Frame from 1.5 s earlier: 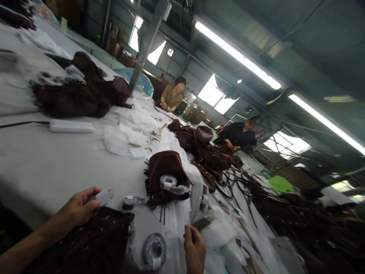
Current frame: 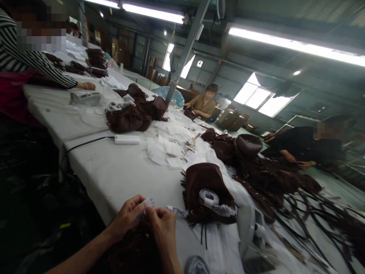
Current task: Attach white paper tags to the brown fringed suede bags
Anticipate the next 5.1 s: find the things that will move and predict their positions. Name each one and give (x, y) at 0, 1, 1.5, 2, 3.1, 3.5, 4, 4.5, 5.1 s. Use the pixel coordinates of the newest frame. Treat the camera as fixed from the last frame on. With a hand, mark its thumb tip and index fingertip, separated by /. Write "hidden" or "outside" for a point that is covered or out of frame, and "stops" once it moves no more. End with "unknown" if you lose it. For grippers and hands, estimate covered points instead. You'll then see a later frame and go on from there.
brown fringed suede bag: (134, 251) (134, 251) (134, 251) (134, 251) (134, 251) (134, 251) (134, 251) (132, 254) (143, 246)
paper-wrapped strap end: (147, 205) (141, 204) (143, 204) (144, 201) (132, 194) (121, 189) (152, 182) (170, 186) (170, 186)
left hand: (148, 202)/(146, 206) (143, 199)/(143, 202) (144, 198)/(144, 203) (143, 196)/(147, 197) (131, 185)/(136, 190) (123, 186)/(126, 183) (149, 181)/(151, 175) (139, 190)/(140, 189) (156, 225)/(156, 224)
right hand: (149, 206)/(149, 222) (147, 206)/(148, 211) (150, 206)/(150, 210) (148, 202)/(150, 196) (201, 267)/(199, 257) outside/(209, 270) (198, 272)/(202, 255) (170, 264)/(170, 247) (180, 243)/(178, 228)

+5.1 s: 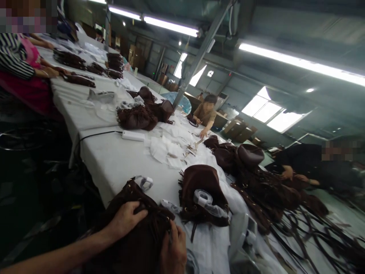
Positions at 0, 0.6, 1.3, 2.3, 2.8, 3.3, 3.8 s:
brown fringed suede bag: (137, 232) (152, 225) (152, 223) (148, 220) (147, 221) (148, 220) (150, 220)
left hand: (152, 209)/(152, 209) (171, 200)/(169, 203) (166, 192)/(163, 205) (157, 216)/(150, 228) (157, 210)/(156, 229) (158, 215)/(153, 228) (161, 221)/(149, 242)
right hand: (172, 231)/(172, 218) (164, 219)/(164, 204) (170, 207)/(159, 210) (163, 206)/(155, 216) (161, 202)/(156, 208) (164, 200)/(156, 204) (162, 213)/(157, 223)

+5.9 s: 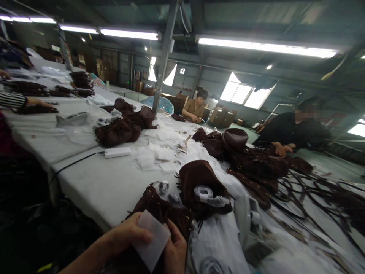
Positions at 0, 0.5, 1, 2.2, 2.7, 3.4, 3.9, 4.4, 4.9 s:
white paper sheet: (151, 239) (151, 223) (157, 220) (157, 216) (155, 215) (149, 218) (150, 222) (153, 225) (151, 228)
left hand: (152, 239)/(159, 230) (156, 216)/(159, 220) (158, 220)/(161, 220) (158, 211)/(159, 220) (161, 213)/(157, 219) (156, 223)/(156, 213) (152, 220)/(154, 209) (151, 232)/(160, 218) (154, 234)/(154, 211)
right hand: (165, 223)/(163, 217) (163, 222)/(166, 216) (166, 230)/(167, 230) (158, 228)/(155, 221) (156, 231)/(151, 231) (157, 212)/(154, 219) (157, 214)/(158, 227) (159, 215)/(163, 232) (160, 213)/(158, 228)

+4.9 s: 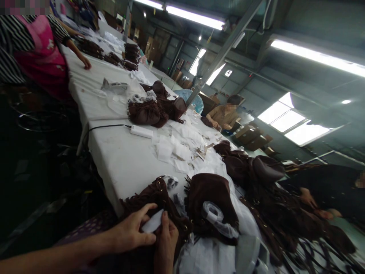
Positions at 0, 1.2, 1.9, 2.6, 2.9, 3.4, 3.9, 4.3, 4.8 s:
left hand: (156, 232)/(160, 206) (160, 217)/(152, 226) (156, 220)/(149, 229) (155, 220)/(149, 229) (156, 220)/(149, 230) (159, 220)/(153, 226) (159, 218)/(155, 225) (157, 224)/(156, 229) (158, 212)/(158, 219)
right hand: (165, 212)/(158, 225) outside outside outside outside outside (162, 218)/(158, 227) (159, 214)/(157, 227) (161, 219)/(156, 231)

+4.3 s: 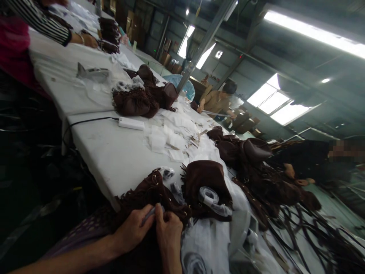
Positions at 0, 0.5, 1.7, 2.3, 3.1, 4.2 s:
left hand: (156, 215)/(156, 220) (156, 205)/(157, 211) (152, 220)/(150, 226) (153, 221)/(152, 226) (153, 222)/(151, 225) (153, 215)/(153, 220)
right hand: (158, 206)/(157, 218) (160, 211)/(155, 222) (254, 269)/(248, 266) (257, 258)/(251, 264) outside (152, 211)/(150, 226)

